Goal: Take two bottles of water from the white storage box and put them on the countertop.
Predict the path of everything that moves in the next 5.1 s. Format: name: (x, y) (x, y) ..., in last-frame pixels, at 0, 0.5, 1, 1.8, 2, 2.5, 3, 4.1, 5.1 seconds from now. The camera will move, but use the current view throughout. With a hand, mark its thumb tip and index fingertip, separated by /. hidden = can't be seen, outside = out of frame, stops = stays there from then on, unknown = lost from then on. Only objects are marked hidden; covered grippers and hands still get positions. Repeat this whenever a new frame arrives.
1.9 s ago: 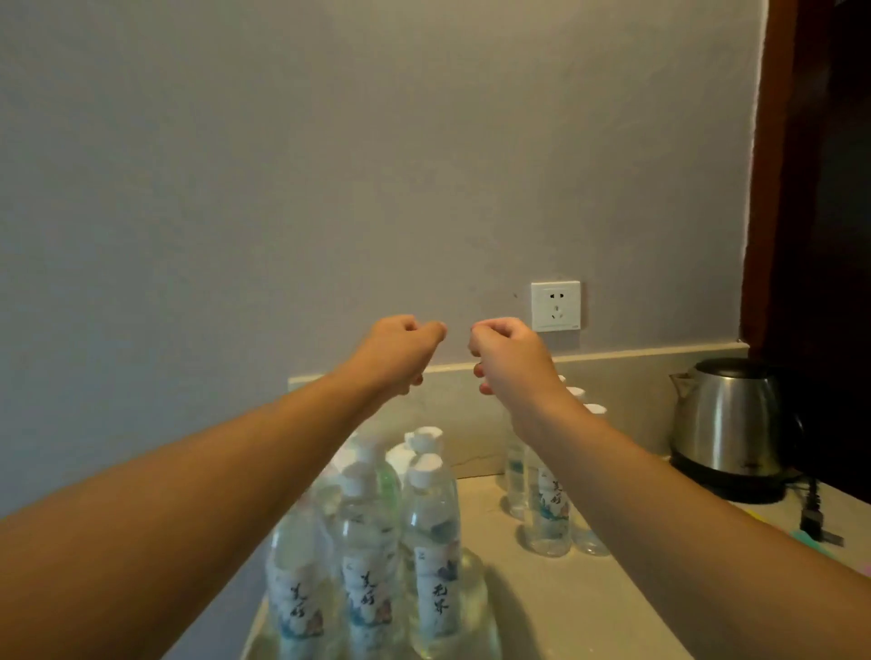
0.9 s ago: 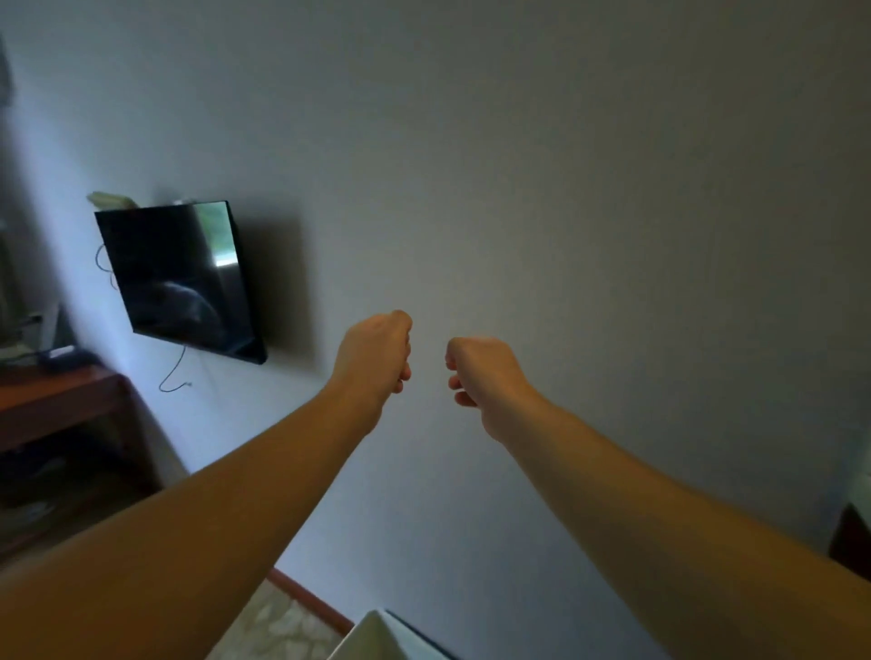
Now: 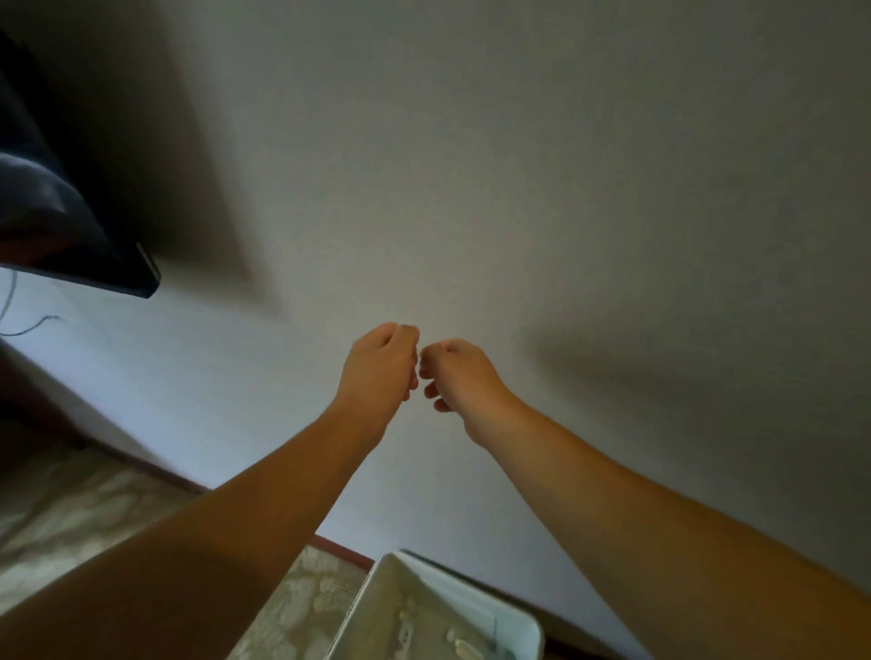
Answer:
clear water bottle with white cap: (404, 636) (404, 636) (404, 636) (404, 636) (404, 636) (402, 637) (399, 624) (475, 531) hidden
clear water bottle with white cap: hidden outside outside outside outside outside outside (503, 555) hidden
left hand: (406, 334)/(414, 354) (402, 475)/(402, 491) (406, 574)/(410, 588) outside outside outside (401, 633)/(387, 616) (487, 476)/(507, 483) unknown
right hand: (429, 361)/(418, 369) (410, 482)/(399, 492) (411, 583)/(403, 587) outside outside (441, 653)/(463, 647) (417, 645)/(429, 657) (520, 541)/(523, 520) unknown

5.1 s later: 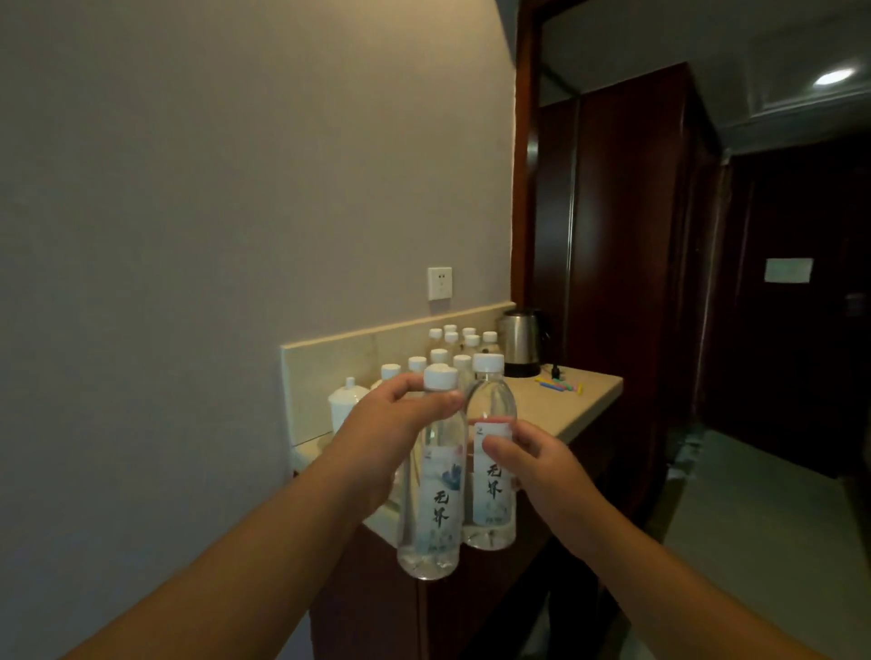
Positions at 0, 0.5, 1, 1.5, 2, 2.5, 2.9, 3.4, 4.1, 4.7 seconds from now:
clear water bottle with white cap: (434, 476) (524, 361) (529, 366) (527, 369) (527, 370) (548, 364) hidden hidden hidden hidden
clear water bottle with white cap: (490, 456) (555, 365) (545, 369) (528, 372) (520, 374) (560, 342) hidden hidden hidden hidden
left hand: (461, 399)/(457, 391) (541, 319)/(523, 318) (523, 344)/(507, 341) (499, 355)/(492, 351) (501, 355)/(480, 346) (472, 315)/(460, 315) (264, 355)/(273, 360) unknown
right hand: (482, 441)/(474, 426) (552, 354)/(551, 344) (534, 362)/(537, 348) (519, 373)/(520, 358) (516, 369)/(512, 358) (515, 309)/(518, 303) (331, 330)/(330, 330) outside outside outside

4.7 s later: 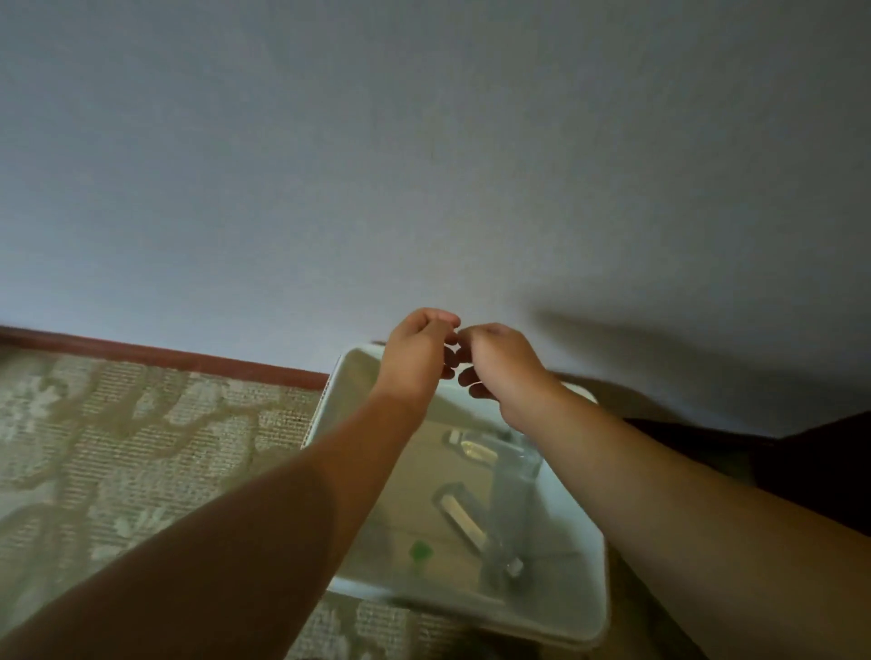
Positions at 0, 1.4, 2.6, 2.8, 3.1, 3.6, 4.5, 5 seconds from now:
clear water bottle with white cap: (476, 529) (419, 438) hidden hidden hidden hidden hidden hidden
left hand: (442, 333)/(458, 328) (412, 481)/(408, 448) unknown
right hand: (467, 341)/(449, 347) (475, 441)/(468, 446) unknown

